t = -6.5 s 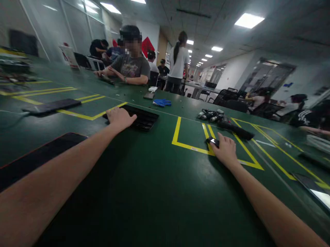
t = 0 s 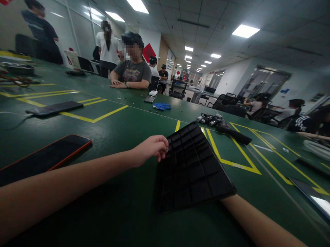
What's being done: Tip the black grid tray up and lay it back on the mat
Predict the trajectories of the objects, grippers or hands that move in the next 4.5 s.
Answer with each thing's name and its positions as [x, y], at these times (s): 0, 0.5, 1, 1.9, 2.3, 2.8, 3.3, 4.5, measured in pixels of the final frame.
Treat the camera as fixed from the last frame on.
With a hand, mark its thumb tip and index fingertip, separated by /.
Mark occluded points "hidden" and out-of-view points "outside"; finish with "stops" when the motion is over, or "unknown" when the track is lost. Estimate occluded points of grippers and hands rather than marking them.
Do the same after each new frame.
black grid tray: [190, 168] [191, 167] [180, 146] [145, 129] stops
short black handle piece: hidden hidden hidden [215, 151] [215, 151] [215, 151] [215, 151] [209, 145]
left hand: [167, 149]/[168, 149] [176, 174]/[175, 154] [170, 150]/[163, 140] [164, 162]/[180, 156] [173, 180]/[185, 174] [146, 206]/[163, 191] [142, 234]/[167, 219] [109, 109]/[109, 114]

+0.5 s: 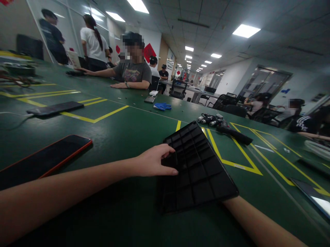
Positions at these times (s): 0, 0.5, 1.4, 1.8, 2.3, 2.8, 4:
black grid tray: [192, 168] [181, 146] [146, 129] stops
short black handle piece: hidden hidden [217, 152] [217, 152] [217, 152] [217, 152] [210, 145]
left hand: [177, 175]/[176, 155] [171, 150]/[164, 140] [165, 163]/[181, 157] [174, 181]/[186, 175] [148, 208]/[164, 192] [143, 236]/[169, 221] [110, 110]/[109, 114]

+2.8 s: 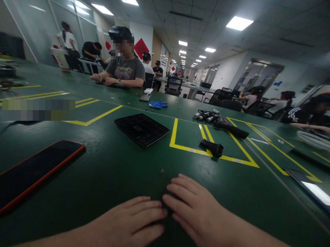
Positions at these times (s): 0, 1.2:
short black handle piece: [212, 148] [208, 142]
left hand: [143, 243]/[169, 224] [101, 111]/[101, 116]
right hand: [178, 211]/[165, 194] [210, 142]/[211, 141]

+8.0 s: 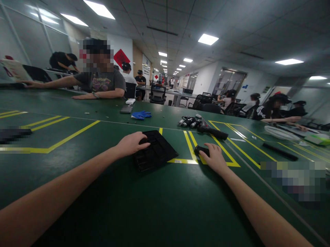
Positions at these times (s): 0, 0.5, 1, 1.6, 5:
black grid tray: [154, 150] [153, 153] [153, 153] [153, 153] [183, 180]
short black handle piece: [202, 151] [208, 157] [204, 154] [203, 152] hidden
left hand: [149, 143]/[147, 139] [175, 207]/[191, 202] outside [150, 143]/[152, 146] [164, 164]/[163, 165]
right hand: [201, 151]/[203, 145] [187, 180]/[183, 172] [205, 155]/[205, 146] [203, 154]/[206, 149] unknown

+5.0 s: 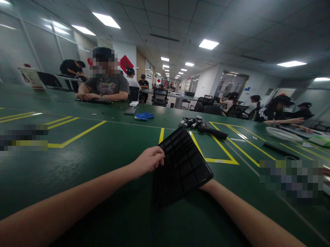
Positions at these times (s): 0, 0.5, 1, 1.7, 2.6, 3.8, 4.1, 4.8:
black grid tray: [180, 167] [181, 167] [173, 155] [128, 135] [123, 135] [123, 135] [123, 135] [126, 138]
left hand: [164, 156]/[164, 158] [169, 168]/[164, 159] [163, 154]/[156, 153] [125, 128]/[124, 127] unknown

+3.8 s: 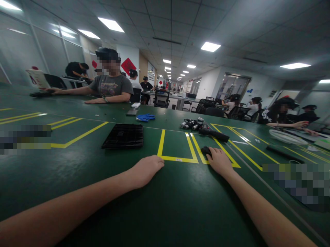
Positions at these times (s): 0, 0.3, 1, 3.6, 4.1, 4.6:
black grid tray: [124, 137] [124, 137] [127, 139] [188, 171] [189, 172] [186, 171]
left hand: [159, 170]/[166, 169] [147, 141]/[150, 140] [125, 140]/[120, 138] [171, 165]/[169, 164] [172, 164]/[167, 167] [171, 173]/[170, 160]
right hand: [208, 154]/[208, 148] [208, 154]/[209, 148] [205, 155]/[207, 148] [180, 175]/[175, 162] [182, 175]/[177, 163] [182, 177]/[176, 164]

